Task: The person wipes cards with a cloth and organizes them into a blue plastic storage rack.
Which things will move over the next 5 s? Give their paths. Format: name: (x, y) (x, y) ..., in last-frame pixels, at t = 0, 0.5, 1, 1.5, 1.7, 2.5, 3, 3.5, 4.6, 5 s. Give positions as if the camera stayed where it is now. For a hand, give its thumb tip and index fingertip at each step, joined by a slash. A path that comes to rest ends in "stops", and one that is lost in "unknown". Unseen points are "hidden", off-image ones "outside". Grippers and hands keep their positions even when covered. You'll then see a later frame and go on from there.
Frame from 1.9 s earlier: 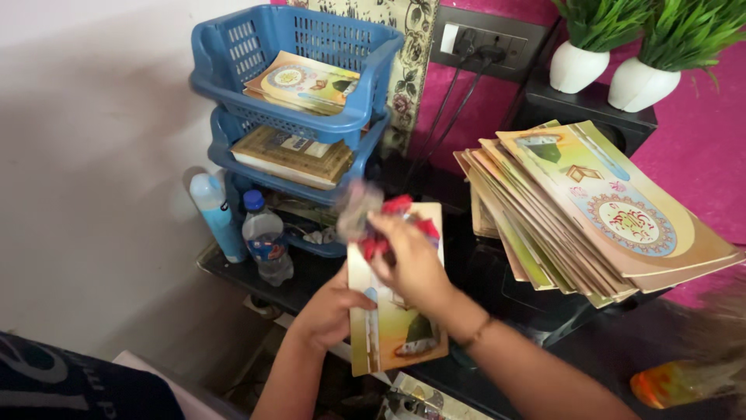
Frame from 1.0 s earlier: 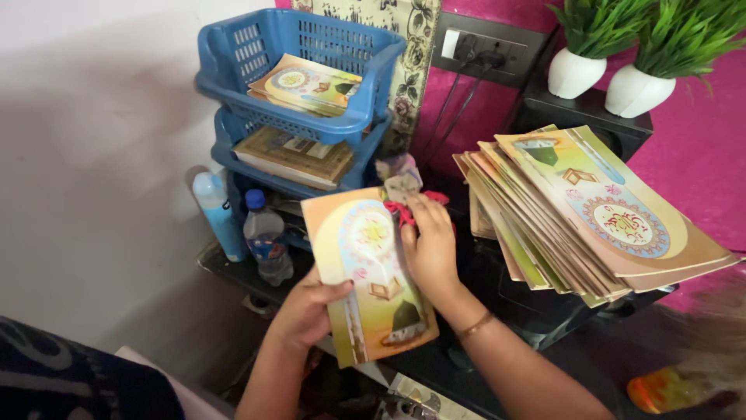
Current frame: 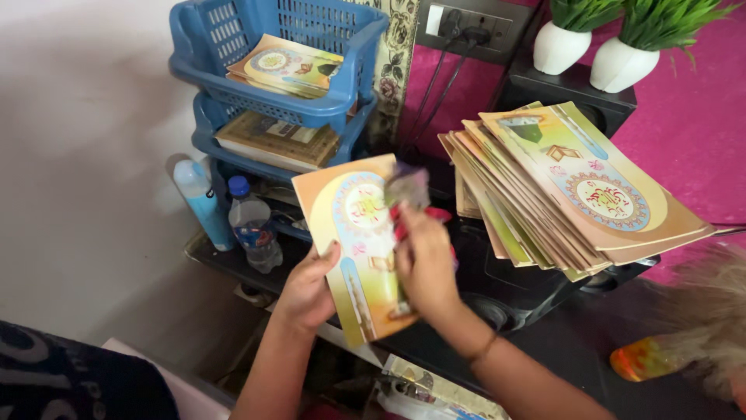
red and purple patterned cloth: (411, 201) (375, 228) (383, 239) (407, 340) (427, 320) (398, 174) (389, 216) (406, 316) (396, 272) (438, 190)
orange and green booklet: (364, 249) (348, 246) (359, 226) (349, 233) (329, 225) (370, 263) (365, 253) (328, 219) (361, 238) (372, 254)
left hand: (335, 248)/(351, 224) (328, 238)/(345, 217) (324, 236)/(342, 211) (311, 223)/(331, 214) (297, 217)/(312, 202) (352, 258)/(355, 224) (336, 243)/(354, 222) (287, 221)/(302, 198) (336, 227)/(348, 214) (344, 227)/(359, 213)
right hand: (388, 256)/(384, 225) (375, 270)/(370, 236) (375, 271)/(376, 244) (407, 312)/(395, 315) (420, 335)/(413, 310) (385, 219)/(374, 188) (377, 259)/(367, 244) (414, 307)/(397, 300) (384, 288)/(383, 272) (449, 182)/(448, 164)

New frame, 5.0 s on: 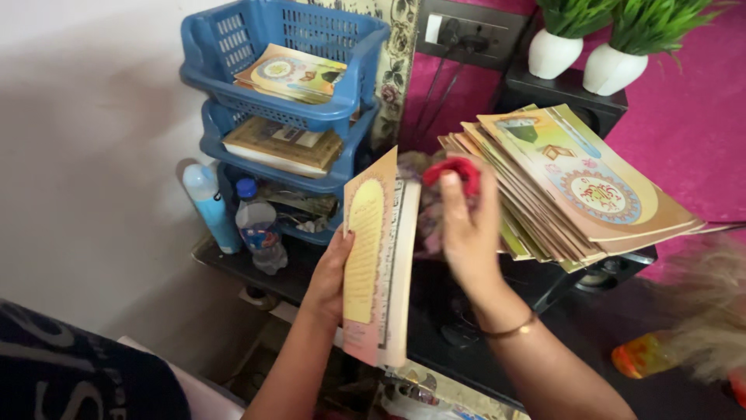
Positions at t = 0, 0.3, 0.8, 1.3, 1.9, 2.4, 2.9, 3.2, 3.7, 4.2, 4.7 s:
red and purple patterned cloth: (441, 196) (415, 337) (354, 289) (355, 247) (345, 277) (372, 237) (376, 294) (399, 221) (375, 260) (398, 251) (405, 304)
orange and green booklet: (375, 259) (375, 246) (373, 254) (366, 269) (368, 269) (387, 291) (332, 248) (382, 287) (381, 274) (335, 246) (340, 227)
left hand: (349, 232)/(363, 218) (354, 230)/(359, 224) (341, 234)/(362, 227) (329, 241)/(358, 237) (333, 246)/(362, 247) (378, 282)/(386, 261) (317, 249)/(331, 232) (357, 268)/(371, 252) (345, 246)/(367, 239) (291, 239)/(320, 223) (305, 235)/(327, 217)
right hand: (451, 188)/(450, 171) (381, 276)/(383, 242) (350, 300)/(349, 261) (365, 269)/(355, 230) (364, 295)/(349, 275) (382, 231)/(368, 204) (392, 289)/(378, 267) (406, 236)/(394, 213) (384, 293)/(363, 262) (413, 287)/(399, 266) (409, 317)/(394, 303)

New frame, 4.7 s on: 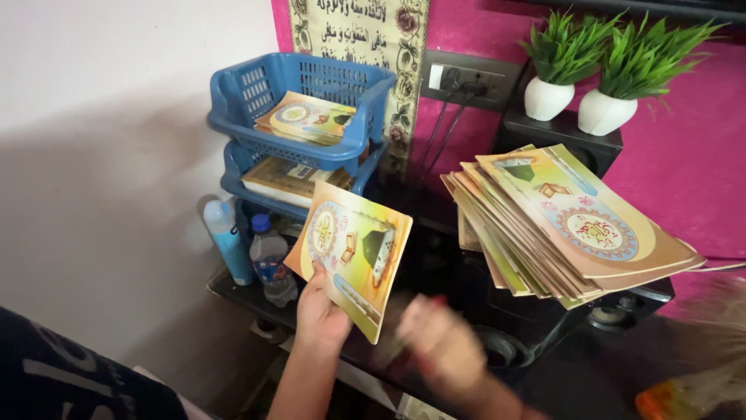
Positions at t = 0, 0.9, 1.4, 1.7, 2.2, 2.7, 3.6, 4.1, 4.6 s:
red and purple patterned cloth: (410, 327) (513, 114) (380, 139) (370, 154) (358, 157) (419, 88) outside outside (541, 376)
orange and green booklet: (350, 253) (288, 133) (286, 95) (301, 118) (312, 126) (313, 109) stops
orange and green booklet: (577, 212) (577, 212) (577, 212) (577, 212) (577, 212) (577, 212) (594, 193) (588, 206) (449, 233)
left hand: (317, 261)/(338, 244) (256, 134)/(255, 118) (290, 97)/(289, 89) (305, 118)/(305, 110) (287, 111)/(289, 116) (318, 54)/(301, 50) (499, 140)/(493, 142) (501, 143)/(507, 142) (353, 243)/(360, 222)
right hand: (414, 339)/(399, 325) (499, 126)/(520, 112) (315, 122)/(328, 104) (333, 131)/(335, 133) (328, 161)/(337, 152) (372, 90)/(364, 71) (659, 282)/(629, 234) (650, 318)/(656, 250) (557, 334)/(514, 306)

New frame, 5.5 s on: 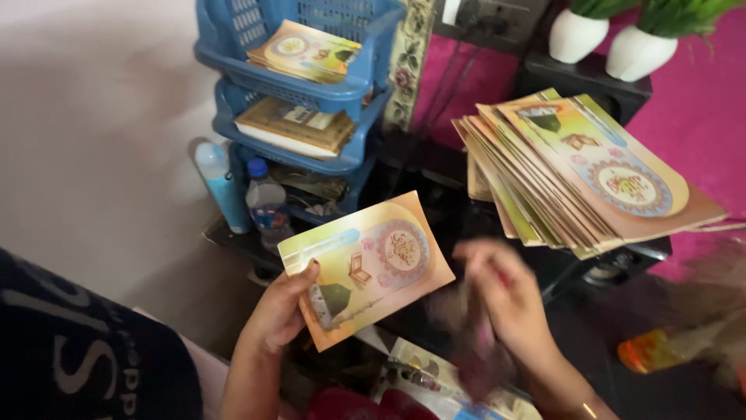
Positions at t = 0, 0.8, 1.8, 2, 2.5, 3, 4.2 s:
red and purple patterned cloth: (476, 333) (324, 249) (378, 192) (344, 204) (330, 277) (376, 316) (434, 265)
orange and green booklet: (367, 268) (386, 270) (378, 256) (374, 262) (334, 231) (333, 227) (326, 258)
left hand: (313, 263)/(334, 257) (313, 266)/(341, 261) (306, 249)/(333, 250) (305, 256)/(328, 253) (264, 243)/(291, 239) (258, 255)/(292, 236) (317, 258)/(318, 231)
right hand: (477, 266)/(470, 253) (331, 292)/(327, 256) (384, 234)/(371, 205) (361, 241)/(342, 213) (354, 303)/(336, 291) (395, 260)/(371, 263) (467, 193)/(440, 182)

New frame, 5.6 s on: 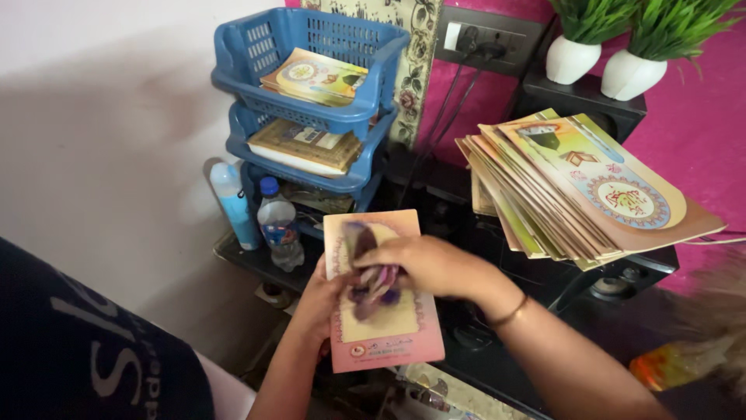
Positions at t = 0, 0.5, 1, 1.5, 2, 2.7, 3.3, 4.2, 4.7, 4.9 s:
red and purple patterned cloth: (373, 278) (365, 270) (376, 205) (379, 196) (436, 136) (392, 259) (330, 350) (376, 242) (366, 233) (362, 329)
orange and green booklet: (382, 292) (378, 293) (383, 303) (366, 291) (334, 290) (346, 277) (330, 257) (391, 285) (389, 274) (357, 261)
left hand: (355, 274)/(347, 246) (345, 271)/(342, 248) (367, 282)/(365, 255) (338, 274)/(336, 251) (316, 281)/(318, 256) (326, 266)/(325, 243) (319, 264)/(335, 258) (360, 263)/(359, 241) (364, 259)/(359, 236) (334, 252)/(329, 233)
right hand: (400, 276)/(362, 261) (384, 297)/(379, 263) (382, 225)/(377, 185) (405, 216)/(407, 176) (445, 161)/(449, 120) (402, 297)/(374, 251) (375, 365)/(359, 358) (392, 278)/(369, 239) (386, 263)/(370, 232) (392, 337)/(369, 322)

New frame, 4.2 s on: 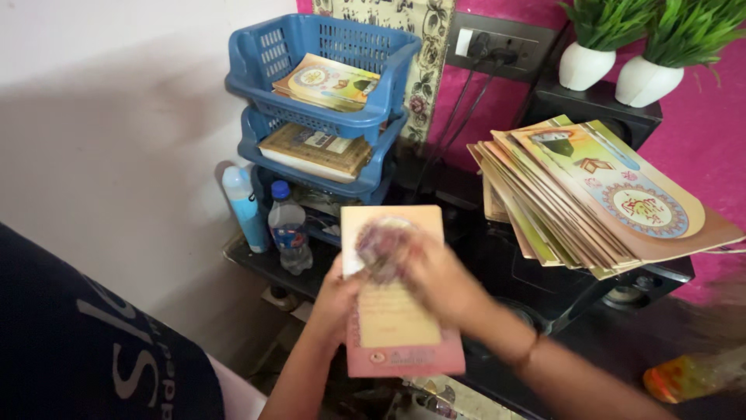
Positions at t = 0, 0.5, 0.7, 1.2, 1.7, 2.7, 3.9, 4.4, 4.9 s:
red and purple patterned cloth: (385, 249) (375, 240) (371, 335) (401, 203) (387, 258) (420, 241) (354, 232) (432, 272) (418, 315)
orange and green booklet: (399, 292) (397, 280) (365, 267) (385, 285) (343, 255) (352, 246) (416, 266) (376, 263) (382, 284)
left hand: (368, 269)/(367, 247) (372, 265)/(367, 242) (343, 258)/(337, 240) (365, 272)/(361, 256) (315, 254)/(311, 236) (329, 247)/(321, 231) (375, 266)/(386, 246) (351, 253)/(345, 241) (353, 249)/(391, 263)
right hand: (400, 285)/(378, 245) (394, 269)/(379, 238) (401, 343)/(378, 328) (420, 228)/(406, 200) (437, 279)/(395, 256) (453, 274)/(444, 255) (383, 270)/(366, 242) (402, 284)/(404, 283) (405, 278)/(383, 298)

